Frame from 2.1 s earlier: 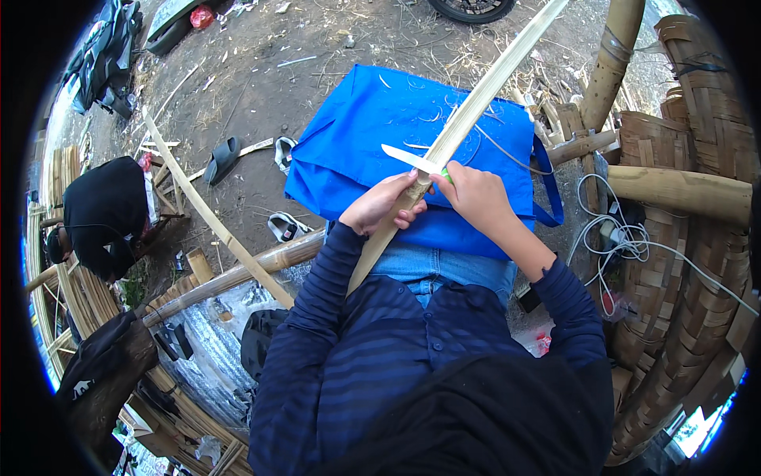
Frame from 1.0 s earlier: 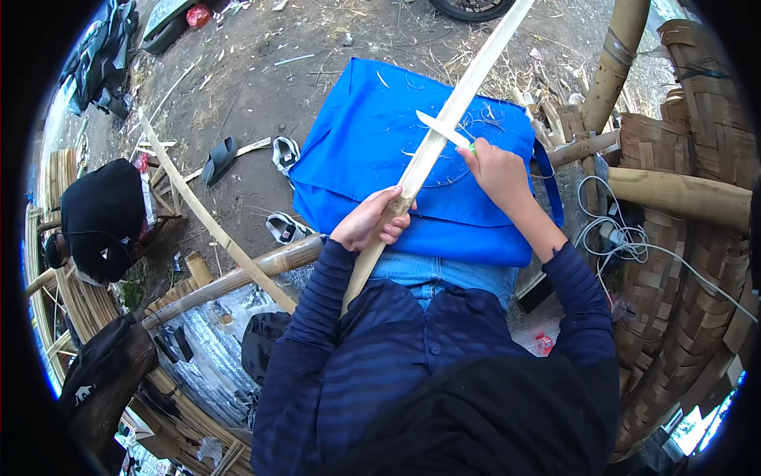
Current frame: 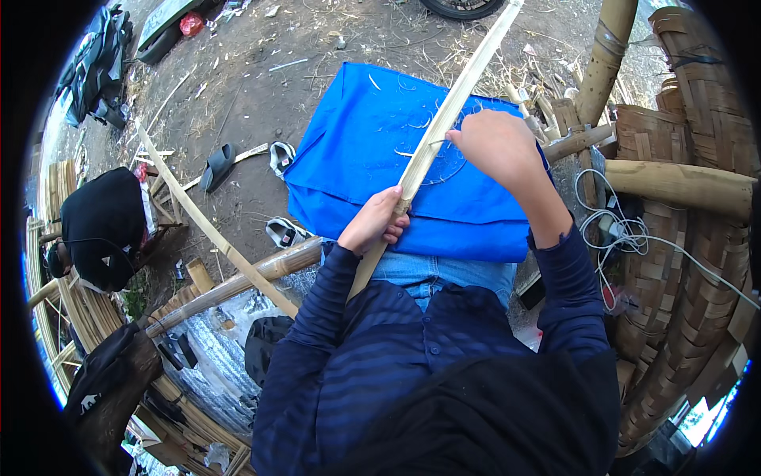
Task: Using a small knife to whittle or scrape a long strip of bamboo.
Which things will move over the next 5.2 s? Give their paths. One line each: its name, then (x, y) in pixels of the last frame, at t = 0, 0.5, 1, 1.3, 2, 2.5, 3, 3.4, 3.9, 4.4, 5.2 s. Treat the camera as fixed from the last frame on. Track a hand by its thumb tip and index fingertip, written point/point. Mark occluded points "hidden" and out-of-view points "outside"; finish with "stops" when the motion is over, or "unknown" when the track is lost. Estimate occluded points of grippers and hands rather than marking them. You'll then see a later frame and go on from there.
long pale bamboo strip: (432, 144) (429, 143) (437, 135) (435, 134) (428, 135) (443, 140) (447, 140) (446, 139) stops
small knife with green handle: (453, 138) (458, 138) (485, 142) (430, 170) (418, 178) (426, 186) (473, 129) (426, 189) (434, 165) (456, 138) (426, 180)
left hand: (400, 186)/(408, 204) (400, 185)/(406, 202) (400, 181)/(409, 206) (398, 182)/(409, 206) (412, 216)/(405, 204) (416, 221)/(412, 212) (418, 229)/(414, 217) (421, 218)/(418, 210) stops
right hand: (449, 137)/(479, 147) (455, 132)/(493, 151) (492, 132)/(509, 167) (437, 178)/(454, 189) (424, 190)/(445, 186) (433, 196)/(452, 195) (470, 148)/(490, 154) (430, 204)/(451, 201) (438, 178)/(459, 181) (457, 154)/(475, 159) (434, 188)/(454, 187)

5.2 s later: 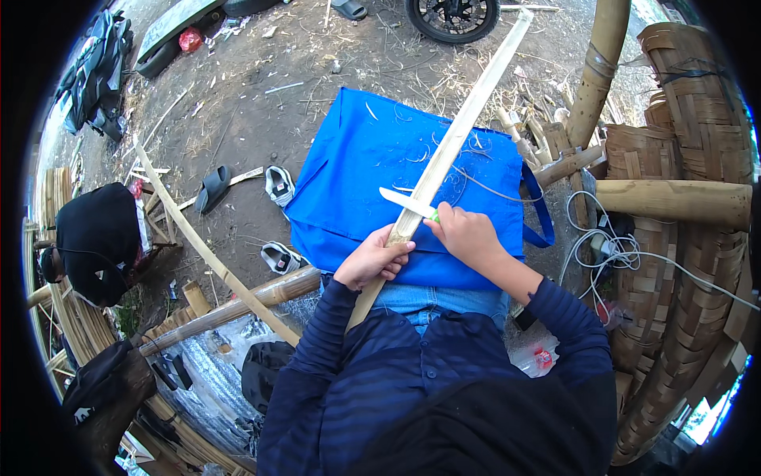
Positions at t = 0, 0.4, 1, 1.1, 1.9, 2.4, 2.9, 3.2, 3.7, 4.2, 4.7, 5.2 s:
small knife with green handle: (423, 209) (415, 229) (424, 217) (446, 183) (425, 213) (431, 213) (413, 226) (460, 162) (447, 176) stops
right hand: (431, 217)/(450, 215) (424, 237)/(442, 233) (429, 227)/(451, 225) (448, 198)/(469, 200) (431, 219)/(452, 216) (439, 215)/(458, 209) (423, 232)/(441, 228) (456, 180)/(474, 184) (445, 196)/(465, 199) stops

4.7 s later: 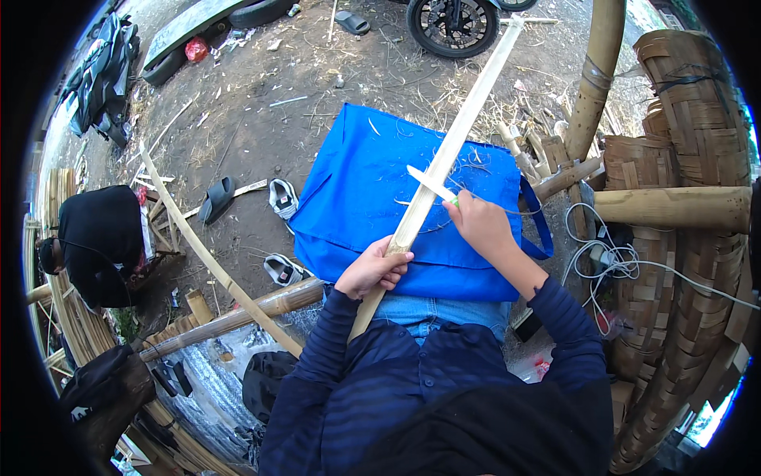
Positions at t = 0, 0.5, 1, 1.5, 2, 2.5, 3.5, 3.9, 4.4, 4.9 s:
small knife with green handle: (444, 193) (443, 190) (414, 230) (422, 227) (423, 239) (457, 184) (411, 232) (424, 219) (424, 208) (422, 214)
right hand: (443, 211)/(462, 214) (443, 209)/(462, 212) (418, 241)/(441, 236) (427, 238)/(448, 234) (431, 244)/(445, 238) (459, 193)/(471, 203) (429, 220)/(441, 231) (436, 224)/(447, 228) (433, 216)/(444, 222) (439, 209)/(448, 214)

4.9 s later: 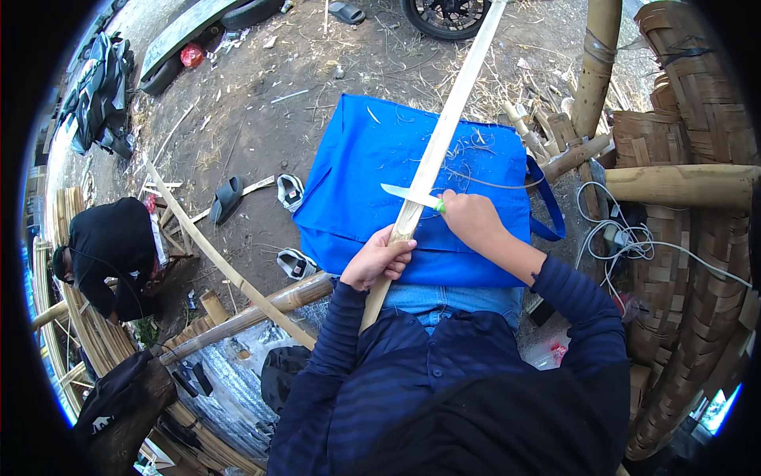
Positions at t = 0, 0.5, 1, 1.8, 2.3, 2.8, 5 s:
long pale bamboo strip: (432, 161) (432, 166) (440, 174) (444, 173) (448, 172) (438, 170) (422, 182)
small knife with green handle: (429, 201) (435, 204) (424, 227) (446, 213) (443, 206) (438, 196) (423, 213)
right hand: (446, 195)/(456, 200) (449, 197)/(461, 201) (434, 232)/(454, 228) (449, 220)/(471, 219) (446, 214)/(470, 212) (439, 208)/(462, 205) (426, 225)/(449, 220)

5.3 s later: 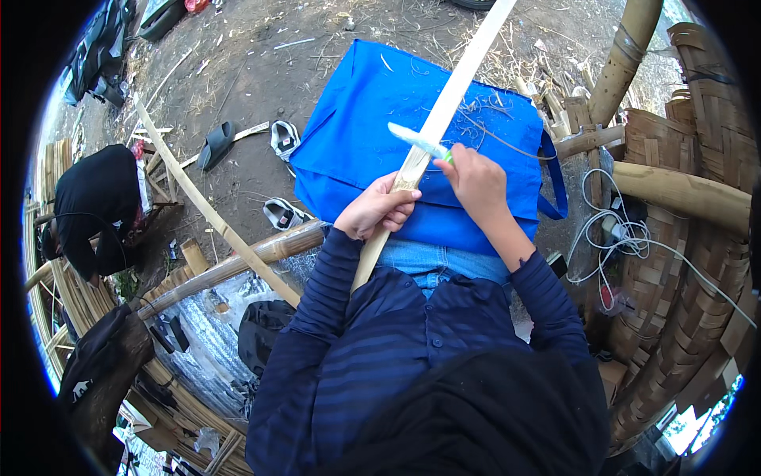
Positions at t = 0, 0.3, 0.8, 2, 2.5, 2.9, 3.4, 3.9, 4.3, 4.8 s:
long pale bamboo strip: (429, 137) (432, 140) (434, 150) (457, 153) (455, 141) (463, 134) (461, 135) (432, 135) (392, 128) (398, 124)
small knife with green handle: (435, 150) (471, 101) (470, 139) (446, 231) (512, 119) (468, 156) (507, 119) (513, 121) (502, 149) (543, 96)
left hand: (420, 196)/(419, 186) (416, 202)/(413, 197) (422, 203)/(419, 194) (443, 217)/(439, 208) (439, 212)/(433, 203) (439, 213)/(434, 204) (440, 211)/(435, 202) (424, 202)/(418, 195) (395, 189)/(388, 185) (395, 191)/(386, 189)
right hand: (444, 155)/(465, 156) (474, 119)/(488, 134) (465, 150)/(479, 163) (448, 231)/(480, 215) (491, 147)/(518, 155) (474, 170)/(500, 174) (497, 137)/(518, 153) (516, 139)/(527, 162) (521, 147)/(529, 160) (535, 105)/(541, 114)

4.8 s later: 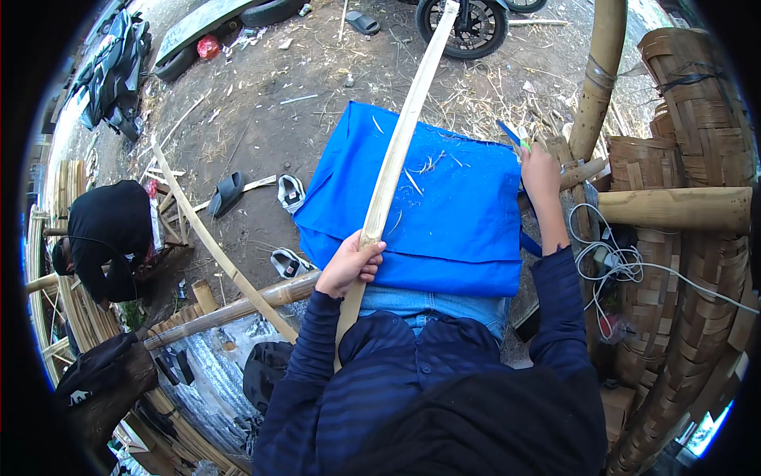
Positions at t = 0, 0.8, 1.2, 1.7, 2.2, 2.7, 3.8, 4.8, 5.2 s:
small knife with green handle: (520, 142) (466, 145) (475, 136) (436, 158) (397, 150) (432, 134) (495, 134) (472, 189) (509, 173)
right hand: (512, 152)/(520, 159) (472, 158)/(481, 158) (469, 143)/(481, 148) (443, 168)/(454, 170) (404, 156)/(411, 155) (433, 140)/(440, 144) (490, 143)/(501, 147) (490, 198)/(503, 200) (515, 191)/(518, 197)

